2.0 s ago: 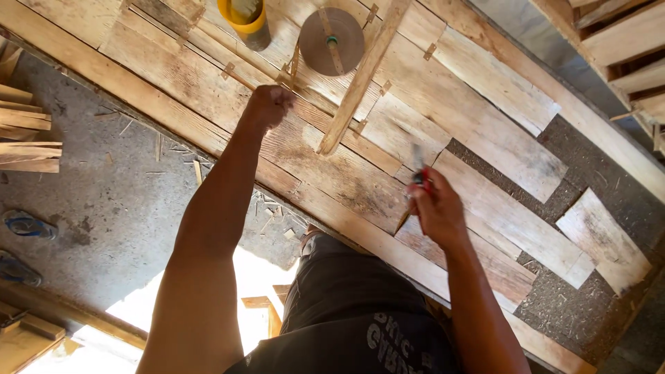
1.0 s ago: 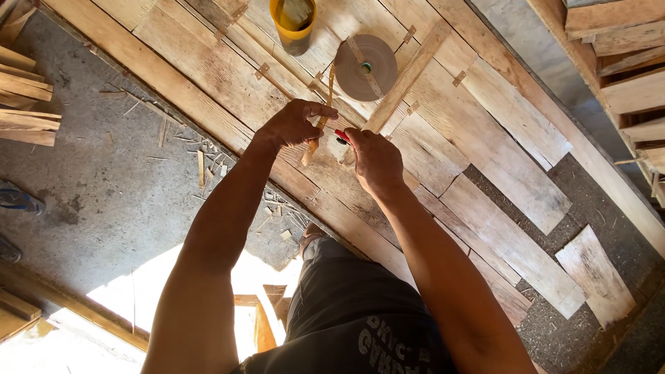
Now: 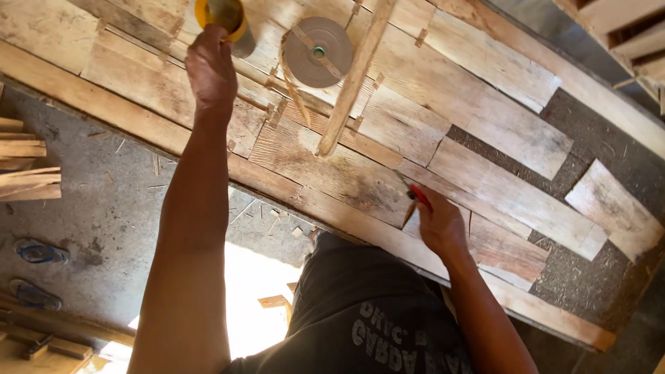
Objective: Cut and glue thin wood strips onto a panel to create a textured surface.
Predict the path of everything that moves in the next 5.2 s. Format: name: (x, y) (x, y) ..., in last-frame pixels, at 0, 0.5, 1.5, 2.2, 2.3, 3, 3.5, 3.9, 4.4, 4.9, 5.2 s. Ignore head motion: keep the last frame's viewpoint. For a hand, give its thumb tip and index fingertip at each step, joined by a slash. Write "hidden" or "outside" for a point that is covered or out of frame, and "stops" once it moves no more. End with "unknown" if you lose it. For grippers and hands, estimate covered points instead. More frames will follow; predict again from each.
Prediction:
red utility knife: (417, 194) (504, 249) (563, 269) (518, 242) (519, 242) (555, 256) (532, 230) stops
yellow cup with sponge: (223, 20) (228, 37) (342, 167) (344, 175) stops
narrow wood veneer strip: (468, 202) (468, 202) (468, 202) (468, 202) (468, 202) (465, 205) (456, 202) (455, 200) stops
left hand: (225, 36)/(226, 32) (231, 63)/(237, 64) (344, 189)/(341, 181) (371, 193)/(386, 168) (371, 192)/(385, 169) (372, 188)/(384, 167) (372, 192)/(392, 169) stops
right hand: (418, 203)/(415, 187) (499, 258)/(500, 248) (555, 279)/(563, 274) (514, 252)/(524, 241) (514, 252)/(524, 241) (540, 253)/(552, 253) (516, 234)/(527, 238) (513, 233)/(523, 236) stops

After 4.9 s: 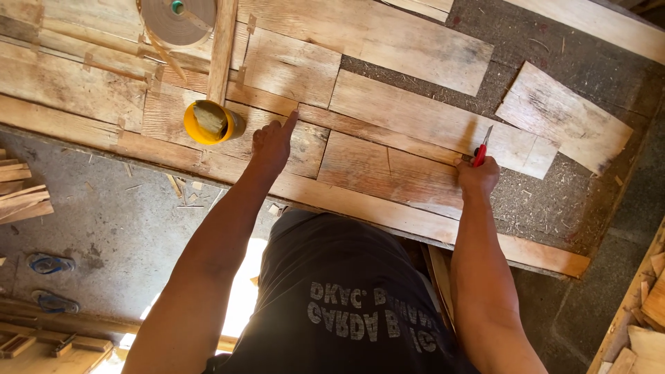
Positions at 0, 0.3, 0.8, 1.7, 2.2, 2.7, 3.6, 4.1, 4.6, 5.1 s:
red utility knife: (481, 152) (480, 151) (478, 152) (527, 201) (549, 193) (555, 179) (564, 174) (515, 162) (485, 151) (502, 164)
left hand: (281, 137)/(295, 111) (282, 137)/(294, 111) (279, 138)/(293, 110) (280, 141)/(278, 123) (345, 141)/(348, 120) (341, 136)/(343, 111) (342, 134)/(345, 110) (325, 129)/(323, 117) (324, 127)/(321, 117) (311, 140)/(312, 126)
right hand: (455, 161)/(470, 163) (454, 160)/(471, 163) (452, 161)/(470, 163) (514, 203)/(530, 207) (535, 188)/(549, 194) (541, 174)/(550, 180) (546, 173)/(555, 177) (496, 164)/(504, 164) (467, 157)/(477, 155) (481, 164)/(491, 167)

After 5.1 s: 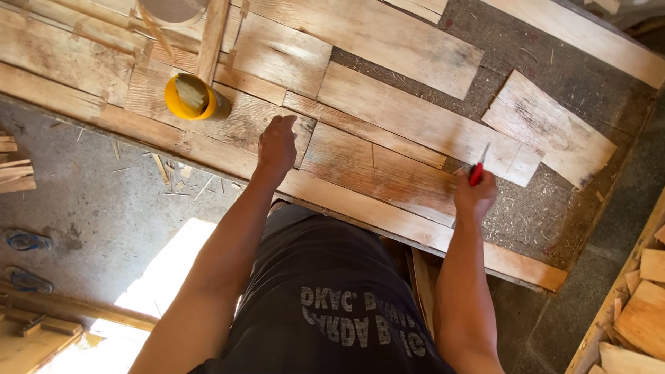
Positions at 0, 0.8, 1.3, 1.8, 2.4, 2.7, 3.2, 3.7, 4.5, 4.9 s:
red utility knife: (478, 170) (284, 118) (450, 174) (494, 209) (468, 224) stops
short strip of brown paper tape: hidden (206, 165) (195, 165) (215, 146) (201, 138) (182, 133) (159, 106) (160, 96) (180, 118) (162, 106)
left hand: (293, 135)/(295, 121) (217, 168)/(181, 146) (202, 163)/(194, 156) (208, 136)/(199, 124) (203, 139)/(198, 134) (174, 131)/(169, 127) (141, 99)/(138, 97) (171, 99)/(158, 92) (160, 97)/(154, 95) (158, 108)/(153, 100)
right hand: (460, 170)/(470, 174) (287, 132)/(288, 126) (443, 172)/(450, 174) (491, 206)/(512, 222) (205, 149)/(205, 131) (187, 137)/(197, 138) (172, 111)/(184, 117) (168, 108)/(183, 113) (166, 138)/(178, 140) (152, 114)/(165, 117)

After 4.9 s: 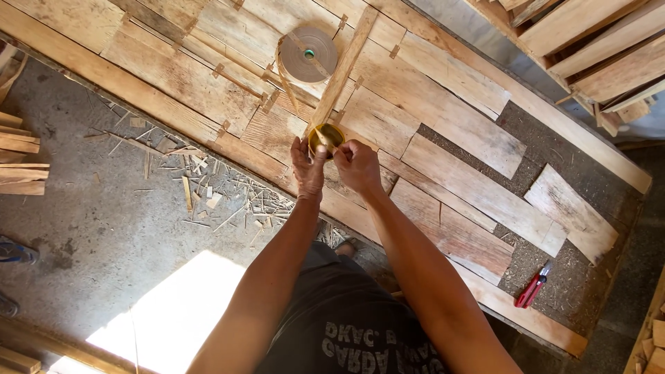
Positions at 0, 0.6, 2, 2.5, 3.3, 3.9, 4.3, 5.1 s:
short strip of brown paper tape: (328, 144) (338, 157) (315, 131) (312, 126) (372, 182) (381, 213) stops
left hand: (326, 145)/(297, 137) (327, 137)/(301, 138) (319, 131)/(297, 105) (307, 120)/(290, 98) (370, 188)/(358, 152) (386, 215)/(375, 207) (380, 205)/(377, 214) (379, 206)/(377, 216)
right hand: (334, 150)/(337, 154) (347, 168)/(351, 171) (318, 140)/(331, 122) (315, 142)/(331, 121) (373, 183)/(368, 169) (391, 215)/(392, 216) (386, 204)/(388, 203) (383, 203)/(387, 202)

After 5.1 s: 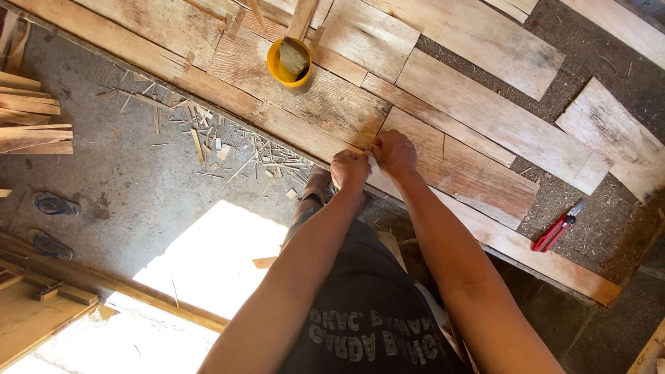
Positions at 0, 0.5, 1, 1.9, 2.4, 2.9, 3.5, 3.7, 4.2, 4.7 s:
red utility knife: (558, 229) (558, 229) (558, 229) (558, 229) (569, 222) (568, 246) (418, 183) (392, 171) (384, 171) (386, 171)
short strip of brown paper tape: (370, 155) (371, 154) (370, 155) (359, 154) (366, 156) (361, 157) (356, 161) stops
left hand: (368, 151)/(365, 162) (370, 150)/(364, 162) (365, 152)/(363, 163) (359, 155)/(354, 162) (370, 151)/(360, 174) (358, 162)/(357, 166) stops
right hand: (371, 147)/(376, 146) (372, 143)/(382, 145) (368, 144)/(383, 143) (492, 183)/(507, 179) (553, 225)/(567, 233) (571, 248)/(571, 246) (414, 188)/(419, 171) (393, 179)/(396, 161) (387, 180)/(387, 161) (387, 179)/(387, 162)

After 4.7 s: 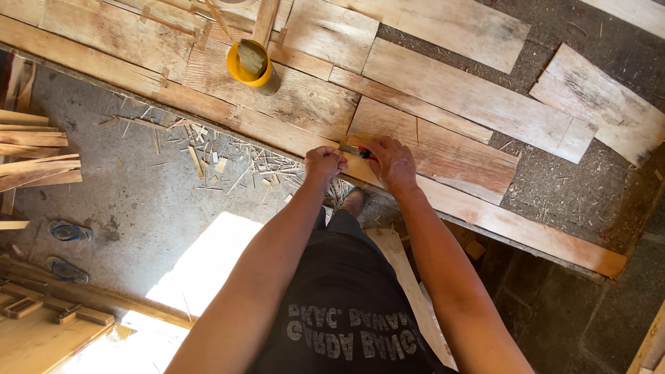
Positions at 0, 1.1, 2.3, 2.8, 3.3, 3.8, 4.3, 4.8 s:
red utility knife: (364, 153) (445, 161) hidden hidden hidden hidden hidden (446, 134)
short strip of brown paper tape: (341, 152) (341, 138) (340, 86) (337, 72) stops
left hand: (338, 150)/(341, 153) (332, 122)/(333, 127) (337, 90)/(338, 93) (333, 82)/(325, 82) (331, 81)/(320, 80) (332, 80)/(319, 79) (332, 81)/(317, 80) (320, 83)/(322, 72)
right hand: (369, 162)/(366, 144) (437, 174)/(454, 160) (342, 72)/(346, 70) (338, 61)/(341, 60) stops

